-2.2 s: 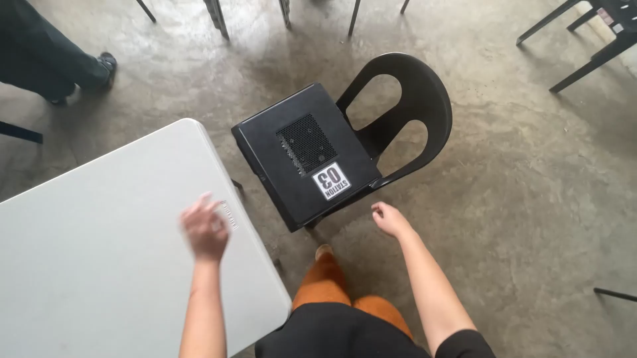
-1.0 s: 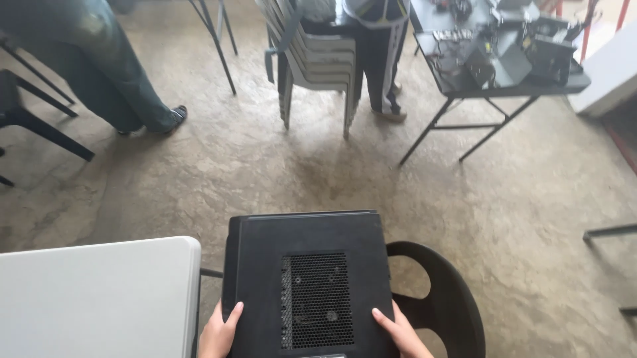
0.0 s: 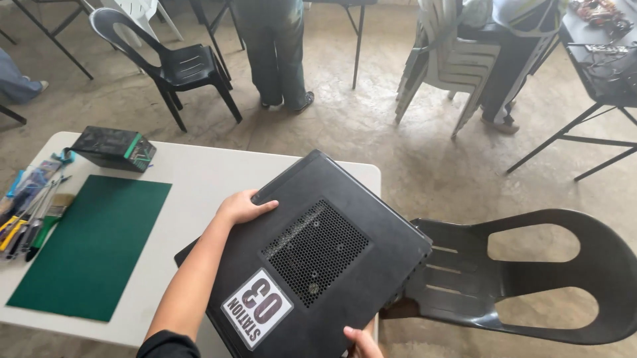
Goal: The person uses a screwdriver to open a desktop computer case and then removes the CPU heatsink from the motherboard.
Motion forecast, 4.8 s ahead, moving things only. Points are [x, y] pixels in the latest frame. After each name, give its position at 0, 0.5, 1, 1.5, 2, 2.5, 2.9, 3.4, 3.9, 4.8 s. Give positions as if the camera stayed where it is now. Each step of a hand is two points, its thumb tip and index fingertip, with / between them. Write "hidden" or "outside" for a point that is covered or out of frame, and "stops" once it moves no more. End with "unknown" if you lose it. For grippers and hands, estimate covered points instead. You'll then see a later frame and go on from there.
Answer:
black desktop computer case: [304, 266] [284, 291] [246, 254] [220, 236] [179, 216] stops
black vented side panel with Station 03 label: [311, 263] [289, 287] [249, 249] [227, 230] [189, 213] stops
long screwdriver with dark translucent handle: [32, 227] [32, 227] [32, 227] [32, 227] [29, 226] [102, 275] [113, 329] [101, 331] [107, 325] [102, 331]
left hand: [281, 204]/[265, 202] [281, 212]/[272, 200] [169, 310]/[170, 300] [13, 314]/[19, 307] [19, 247]/[2, 248] [44, 324]/[78, 302] [115, 257]/[124, 244] [119, 258]/[127, 246] [118, 258]/[127, 245] [128, 267]/[134, 267]

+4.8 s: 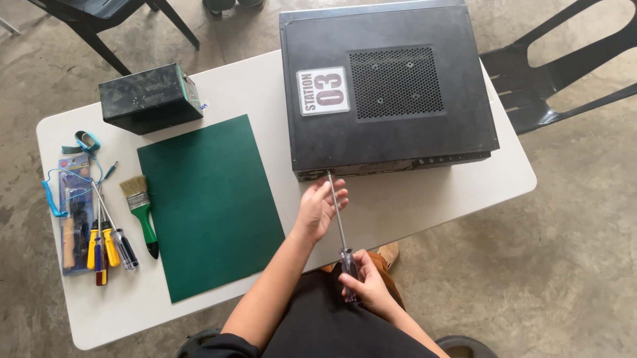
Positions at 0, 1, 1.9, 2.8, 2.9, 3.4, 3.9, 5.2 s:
left hand: [328, 183]/[331, 181] [328, 168]/[329, 172] [332, 168]/[329, 170] [321, 170]/[324, 174] [325, 172]/[323, 175] [326, 171]/[326, 171] [323, 172]/[328, 174] [328, 170]/[336, 173]
right hand: [341, 276]/[354, 266] [352, 283]/[344, 252] [334, 283]/[341, 270] [328, 275]/[337, 265] [339, 289]/[332, 260] [324, 279]/[335, 272] [330, 285]/[327, 265] [341, 289]/[338, 259]

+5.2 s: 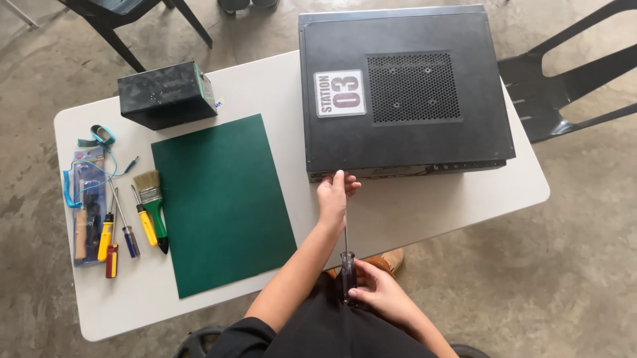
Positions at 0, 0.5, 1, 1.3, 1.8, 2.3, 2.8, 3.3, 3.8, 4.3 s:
long screwdriver with dark translucent handle: [347, 249] [349, 249] [357, 250] [358, 248] [361, 250] [356, 258] [323, 261] [295, 245] [297, 210] [180, 218]
left hand: [339, 172]/[346, 176] [339, 173]/[343, 175] [339, 175]/[347, 176] [337, 175]/[340, 176] [337, 176]/[343, 177] [241, 224]/[250, 221] [165, 200]/[167, 191] [153, 154]/[157, 146] [236, 184]/[242, 187] [177, 226]/[175, 219]
right hand: [348, 291]/[345, 261] [356, 291]/[348, 254] [347, 286]/[355, 264] [365, 287]/[359, 258] [364, 283]/[364, 268] [380, 291]/[377, 275] [349, 277]/[344, 267] [316, 251]/[305, 241] [294, 236]/[297, 224] [266, 254]/[255, 242]

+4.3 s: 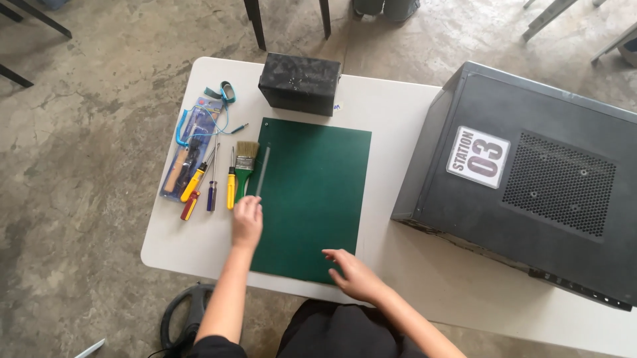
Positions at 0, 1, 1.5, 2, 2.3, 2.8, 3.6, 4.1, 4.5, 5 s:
black desktop computer case: [532, 189] [532, 189] [532, 189] [532, 189] [532, 189] [501, 210] [534, 255] [521, 241] stops
black vented side panel with Station 03 label: [545, 181] [545, 181] [551, 182] [602, 204] [630, 207] [217, 207] [400, 68] outside outside [625, 151]
long screwdriver with dark translucent handle: [258, 193] [233, 184] stops
left hand: [258, 203]/[260, 195] [441, 236]/[484, 205] [447, 219]/[485, 213] [498, 213]/[524, 214] [451, 204]/[493, 201] [175, 333]/[164, 319] [349, 217]/[331, 195] [582, 258]/[550, 219] [431, 249]/[410, 227] [430, 246]/[407, 224]
right hand: [330, 270]/[323, 253] [519, 267]/[544, 224] [522, 262]/[545, 229] outside outside [470, 288]/[476, 278] [624, 337]/[591, 282] outside outside [634, 211]/[622, 225]

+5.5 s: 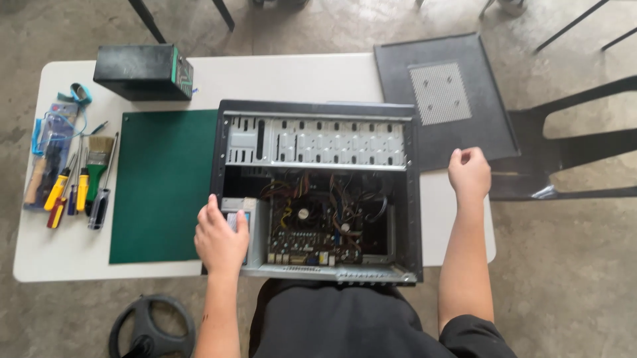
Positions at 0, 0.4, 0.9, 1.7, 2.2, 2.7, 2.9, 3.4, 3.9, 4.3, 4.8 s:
yellow and black power cable with connector: [286, 217] [286, 217] hidden hidden hidden hidden hidden [275, 222] [276, 214] [311, 197] [317, 192]
left hand: [240, 215]/[212, 197] [236, 205]/[213, 190] [236, 206]/[212, 190] [237, 209]/[214, 195] [237, 209]/[214, 195] [237, 208]/[215, 194] [236, 207]/[214, 194] [237, 207]/[214, 193] [235, 205]/[212, 188] [261, 214]/[267, 203] [276, 212]/[280, 217]
right hand: [460, 150]/[460, 157] [328, 223]/[328, 217] [277, 247]/[269, 237] [276, 242]/[273, 244] [269, 248]/[274, 248] [268, 244]/[270, 245] [269, 244]/[272, 246] [272, 244]/[274, 245] [278, 221]/[275, 220] [326, 195]/[322, 185] [328, 189]/[327, 179]

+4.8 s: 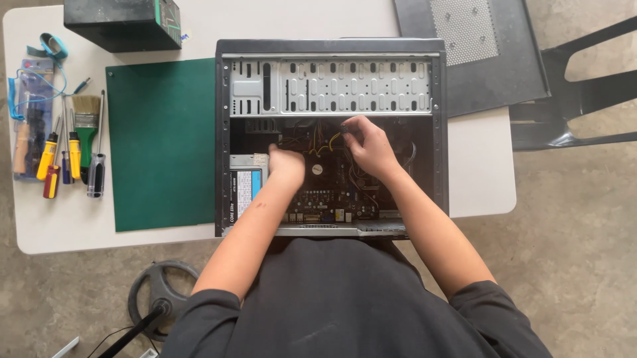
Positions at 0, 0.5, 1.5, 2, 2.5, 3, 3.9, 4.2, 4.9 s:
left hand: [288, 166]/[292, 170] [283, 166]/[288, 173] [290, 170]/[289, 161] [291, 171]/[289, 161] [292, 172]/[289, 161] [291, 173]/[289, 165] [291, 182]/[293, 178] [295, 198]/[303, 195] [295, 189]/[304, 181]

